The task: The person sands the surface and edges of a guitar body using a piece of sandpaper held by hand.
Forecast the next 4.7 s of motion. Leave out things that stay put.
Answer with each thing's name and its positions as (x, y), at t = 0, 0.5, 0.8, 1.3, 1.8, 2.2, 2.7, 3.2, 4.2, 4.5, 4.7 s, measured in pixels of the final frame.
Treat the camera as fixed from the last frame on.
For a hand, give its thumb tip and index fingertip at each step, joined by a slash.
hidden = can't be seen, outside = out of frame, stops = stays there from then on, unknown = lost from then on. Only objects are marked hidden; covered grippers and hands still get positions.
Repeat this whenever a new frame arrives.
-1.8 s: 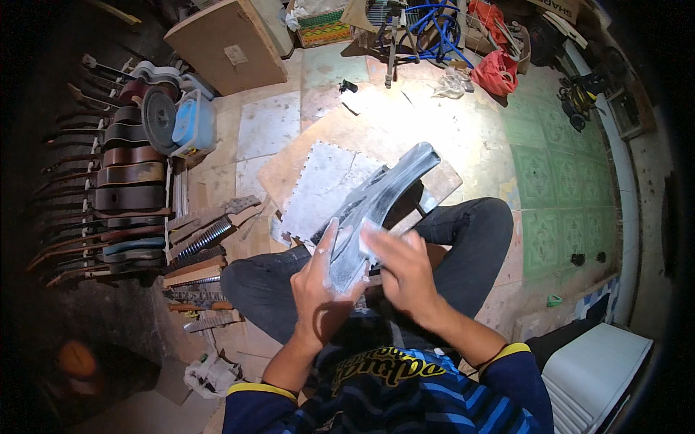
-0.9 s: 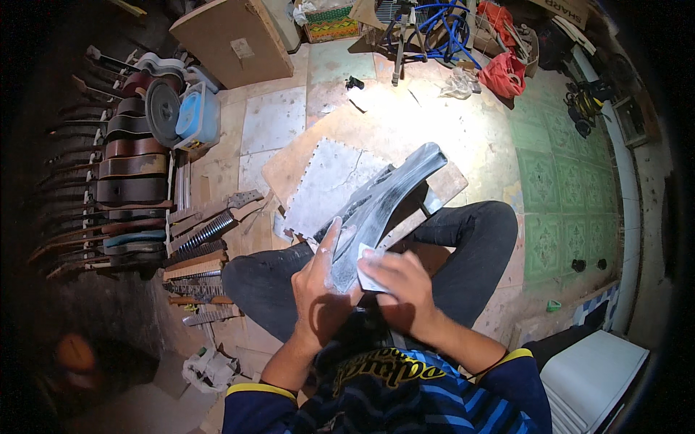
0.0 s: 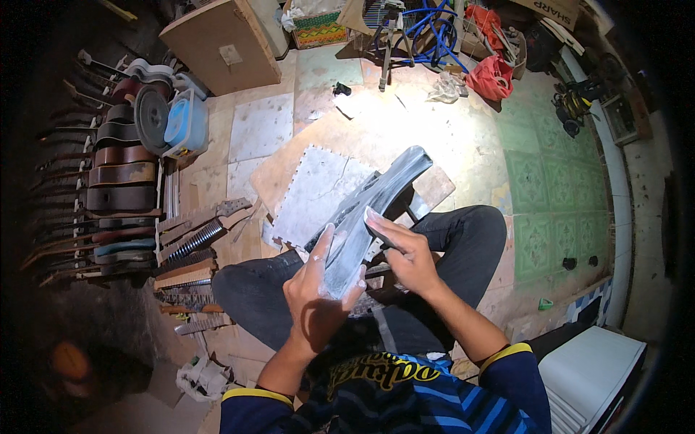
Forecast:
folded piece of sandpaper: (372, 222) (361, 229) (361, 226) (360, 217) (366, 209) (381, 209) (371, 219) (369, 229) (323, 270) (312, 253) (317, 267)
left hand: (359, 275)/(328, 227) (354, 274)/(320, 225) (354, 273)/(320, 224) (355, 270)/(321, 222) (355, 268)/(321, 221) (348, 262)/(317, 218) (350, 262)/(317, 217) (350, 263)/(316, 219) (332, 251)/(294, 209) (337, 247)/(302, 215) (340, 246)/(316, 218)
right hand: (394, 241)/(374, 212) (389, 248)/(361, 222) (386, 247)/(361, 218) (387, 238)/(362, 208) (389, 233)/(364, 206) (397, 227)/(374, 198) (388, 242)/(364, 210) (380, 246)/(358, 210) (340, 289)/(309, 271) (338, 285)/(303, 257) (341, 290)/(306, 260)

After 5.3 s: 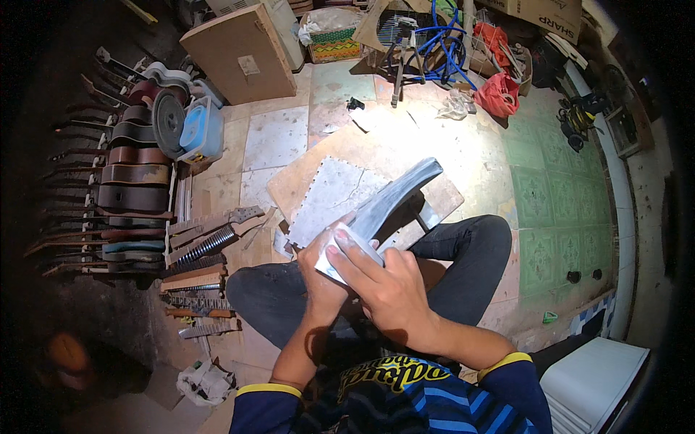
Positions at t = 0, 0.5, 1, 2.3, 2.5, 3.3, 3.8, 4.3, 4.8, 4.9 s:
folded piece of sandpaper: (343, 254) (358, 246) (370, 241) (392, 212) (412, 191) (439, 179) (395, 207) (390, 229) (389, 235) (391, 220)
left hand: (366, 249)/(350, 220) (361, 251)/(347, 224) (364, 255)/(349, 224) (370, 264)/(349, 232) (372, 265)/(351, 234) (372, 264)/(352, 233) (370, 262)/(350, 230) (374, 267)/(354, 237) stops
right hand: (366, 287)/(338, 256) (372, 280)/(347, 247) (377, 274)/(357, 243) (407, 231)/(393, 204) (414, 216)/(403, 191) (431, 205)/(423, 180) (405, 236)/(389, 208) (405, 246)/(386, 215) stops

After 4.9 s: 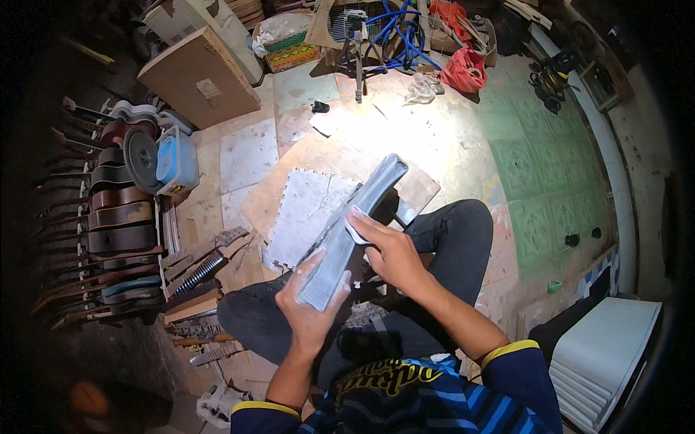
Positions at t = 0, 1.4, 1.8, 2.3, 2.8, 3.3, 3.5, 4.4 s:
folded piece of sandpaper: (357, 227) (354, 233) (358, 233) (351, 236) (346, 237) (349, 241) (354, 232) (350, 232)
left hand: (345, 280)/(321, 254) (333, 271)/(307, 245) (332, 271)/(306, 244) (329, 271)/(304, 244) (330, 270)/(303, 242) (327, 270)/(301, 242) (326, 267)/(300, 241) (321, 267)/(297, 242)
right hand: (377, 253)/(353, 222) (368, 251)/(342, 223) (374, 246)/(346, 220) (370, 247)/(343, 219) (369, 250)/(343, 222) (364, 253)/(339, 225) (369, 244)/(344, 216) (365, 249)/(340, 222)

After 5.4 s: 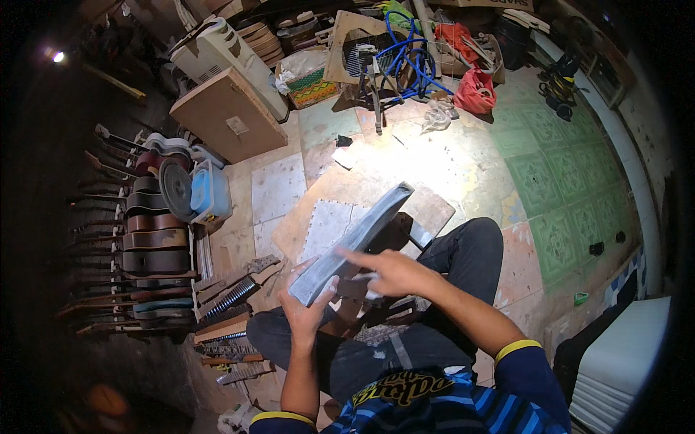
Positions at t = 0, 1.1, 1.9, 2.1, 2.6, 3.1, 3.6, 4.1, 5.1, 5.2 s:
dusty black guitar body: (355, 243) (331, 256) (316, 265) (314, 265) (316, 268) (325, 268) (316, 265) (312, 258) (307, 274) (309, 274)
folded piece of sandpaper: (369, 280) (404, 203) (386, 219) (391, 217) (395, 218) (408, 215) (392, 220) (386, 210) (366, 222) (371, 222)
left hand: (334, 283)/(315, 262) (285, 269)/(276, 261) (283, 261)/(238, 267) (254, 271)/(235, 268) (244, 278)/(238, 273) (241, 283)/(248, 276) (339, 267)/(301, 249) (277, 269)/(248, 255) (238, 286)/(242, 278) (238, 286)/(244, 278)
right hand: (380, 275)/(347, 238) (407, 209)/(406, 195) (386, 227)/(387, 215) (389, 224)/(392, 214) (392, 226)/(395, 216) (405, 223)/(405, 215) (389, 229)/(393, 218) (386, 219)/(388, 209) (368, 233)/(367, 219) (371, 233)/(370, 220)

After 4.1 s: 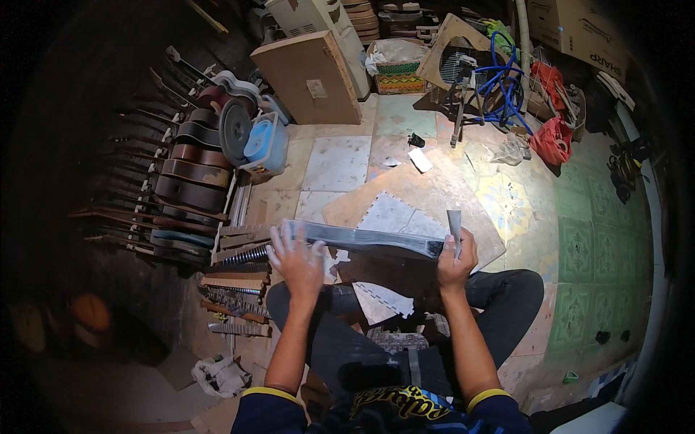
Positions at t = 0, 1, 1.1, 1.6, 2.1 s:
dusty black guitar body: (366, 248) (353, 263) (356, 263) (361, 265) (369, 266)
folded piece of sandpaper: (454, 229) (432, 234) (437, 236) (445, 242) (462, 235)
left hand: (325, 247)/(300, 223) (275, 248)/(282, 242) (275, 248)/(284, 242) (300, 252)/(281, 244) (300, 254)/(290, 245)
right hand: (451, 238)/(455, 229) (430, 245)/(435, 232) (433, 246)/(437, 233) (440, 250)/(446, 239) (459, 244)/(462, 236)

